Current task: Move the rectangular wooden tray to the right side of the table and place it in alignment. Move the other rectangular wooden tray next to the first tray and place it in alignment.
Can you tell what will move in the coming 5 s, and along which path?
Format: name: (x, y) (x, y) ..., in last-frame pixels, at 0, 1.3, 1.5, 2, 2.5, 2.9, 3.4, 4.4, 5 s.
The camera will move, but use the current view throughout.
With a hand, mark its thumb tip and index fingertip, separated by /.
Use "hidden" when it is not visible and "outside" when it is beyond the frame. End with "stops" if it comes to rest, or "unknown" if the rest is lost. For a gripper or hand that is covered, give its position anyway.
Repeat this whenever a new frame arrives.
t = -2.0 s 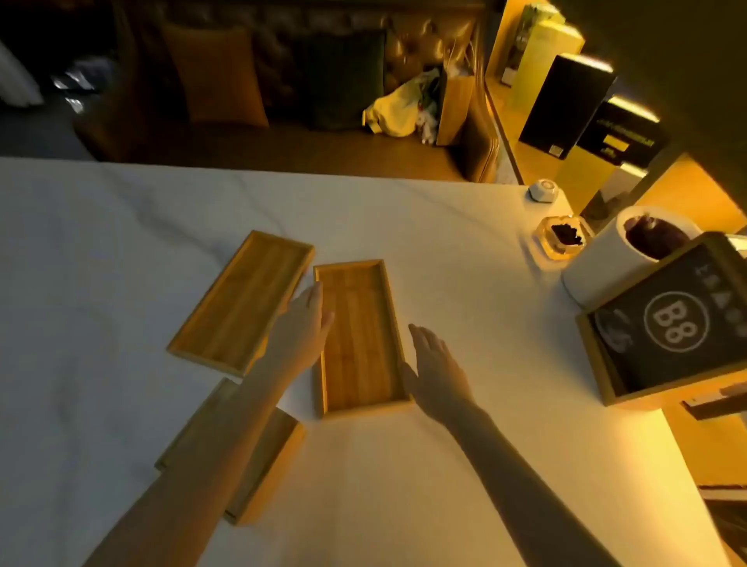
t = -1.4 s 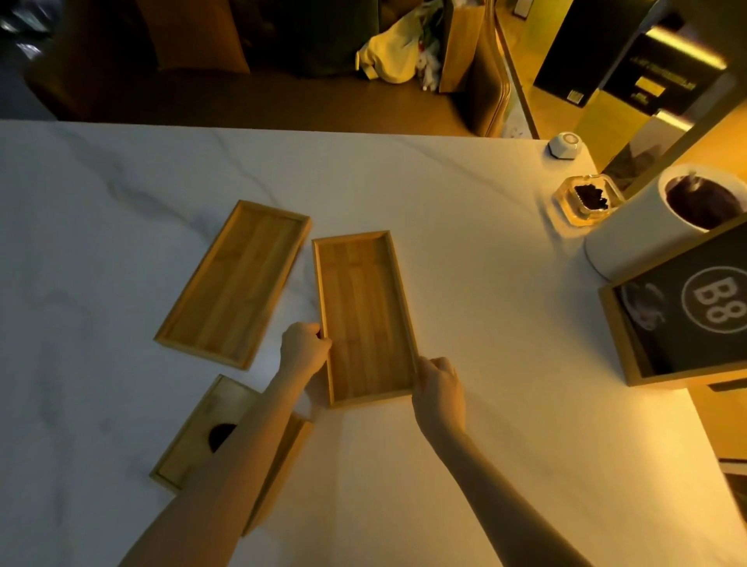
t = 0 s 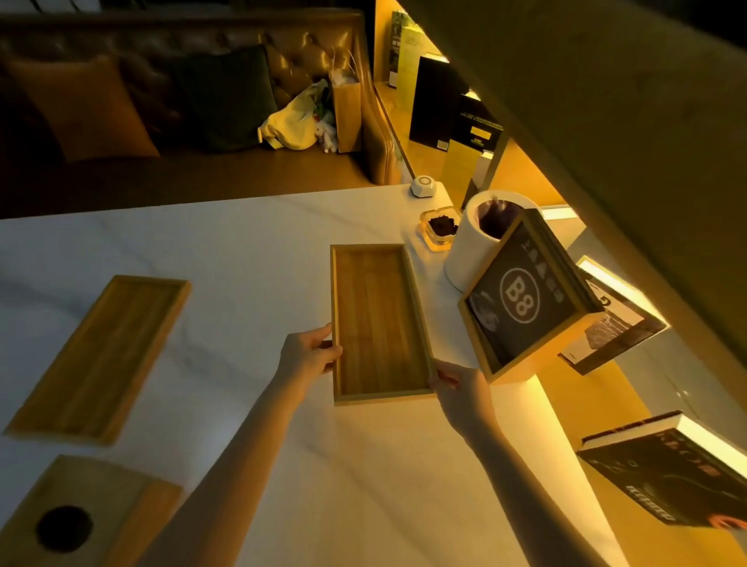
rectangular wooden tray: (377, 321) (420, 321) (421, 319) (423, 319) stops
rectangular wooden tray: (105, 357) (105, 357) (105, 357) (105, 357) (105, 357) (105, 357) (105, 357) (105, 357) (151, 356)
left hand: (342, 346)/(334, 324) (392, 344)/(386, 324) (395, 345)/(388, 328) (400, 365)/(390, 333) (410, 368)/(397, 336) (410, 368)/(397, 336) (412, 366)/(398, 334) (94, 346)/(99, 353) (40, 393)/(37, 377)
right hand: (432, 373)/(418, 362) (471, 375)/(468, 367) (468, 396)/(467, 372) (440, 405)/(448, 392) (449, 407)/(457, 393) (450, 407)/(456, 392) (447, 403)/(454, 381) (181, 336)/(189, 335) (108, 409)/(141, 373)

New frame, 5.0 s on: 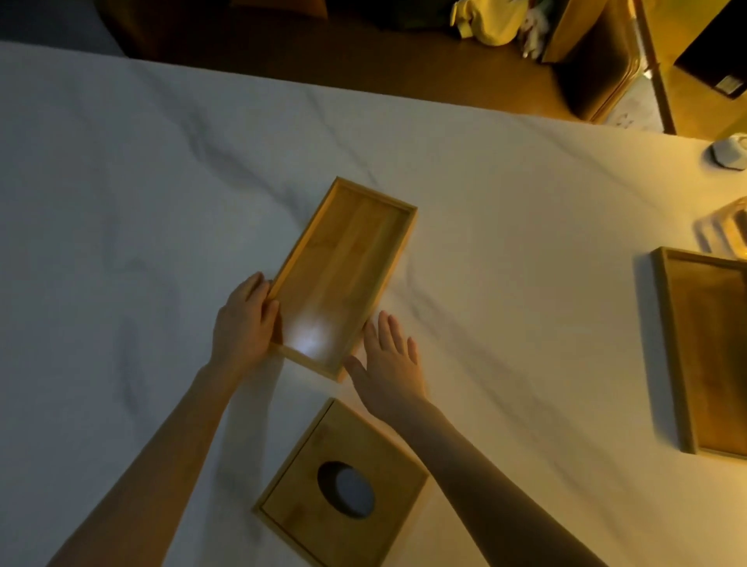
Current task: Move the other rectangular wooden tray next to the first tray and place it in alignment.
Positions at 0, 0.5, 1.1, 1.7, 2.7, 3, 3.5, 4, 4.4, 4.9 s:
rectangular wooden tray: (341, 276) (342, 273) (454, 274) (593, 316) (580, 323) (578, 322) (582, 323) (602, 327) (610, 330) (620, 336)
left hand: (272, 300)/(264, 279) (280, 298)/(285, 280) (411, 323)/(409, 297) (589, 377)/(578, 362) (568, 358)/(560, 347) (565, 355)/(554, 338) (563, 363)/(550, 341) (604, 434)/(553, 379) (613, 442)/(563, 382) (622, 455)/(573, 393)
right hand: (349, 349)/(372, 312) (365, 342)/(362, 322) (526, 387)/(515, 344) (711, 451)/(689, 406) (671, 409)/(659, 380) (658, 405)/(645, 391) (661, 408)/(649, 399) (633, 462)/(628, 427) (648, 466)/(635, 437) (664, 477)/(649, 442)

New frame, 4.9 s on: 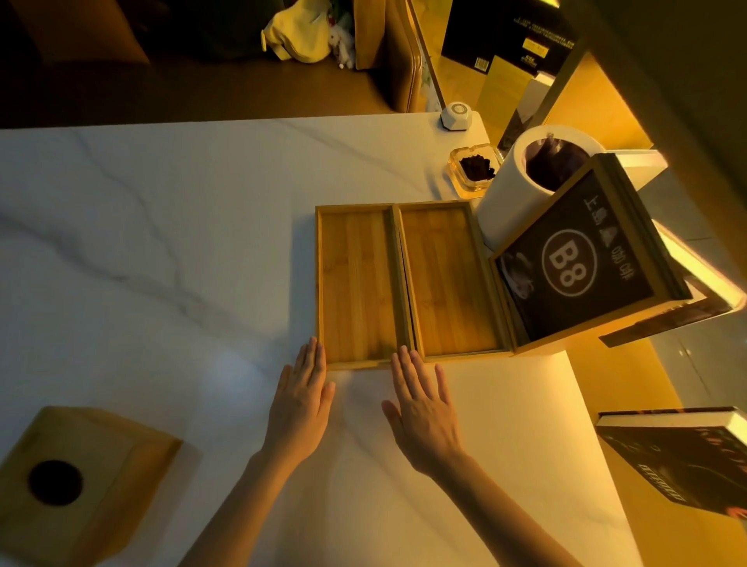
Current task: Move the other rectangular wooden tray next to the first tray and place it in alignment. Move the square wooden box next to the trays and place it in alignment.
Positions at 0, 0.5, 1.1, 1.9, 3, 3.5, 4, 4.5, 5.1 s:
square wooden box with oval hole: (72, 483) (72, 483) (72, 483) (72, 483) (81, 464) (208, 407) (435, 412) (526, 429) (530, 426)
left hand: (336, 379)/(319, 341) (344, 383)/(322, 342) (339, 385)/(322, 343) (146, 390)/(162, 384) (4, 500)/outside (139, 436)/(118, 411) (399, 416)/(368, 382) (498, 429)/(457, 388) (519, 456)/(477, 394)
right hand: (386, 388)/(398, 365) (385, 398)/(401, 361) (387, 406)/(400, 361) (263, 370)/(267, 353) (103, 469)/(136, 440) (241, 423)/(267, 378) (481, 436)/(495, 402) (575, 454)/(587, 427) (577, 449)/(599, 412)

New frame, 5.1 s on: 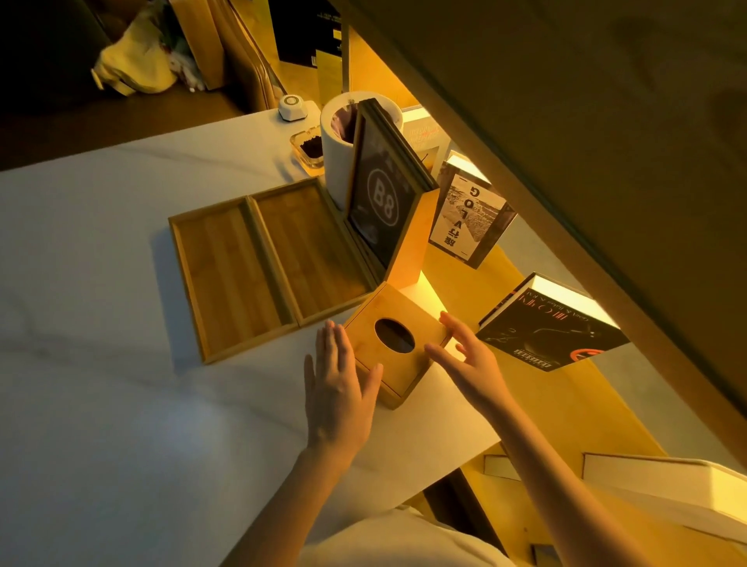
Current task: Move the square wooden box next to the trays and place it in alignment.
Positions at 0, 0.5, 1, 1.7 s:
square wooden box with oval hole: (393, 340) (393, 342) (394, 344) (406, 321)
left hand: (379, 363)/(338, 327) (373, 359)/(345, 310) (379, 380)/(353, 321) (395, 350)/(371, 298)
right hand: (422, 341)/(440, 310) (415, 354)/(438, 329) (398, 365)/(433, 328) (403, 352)/(439, 311)

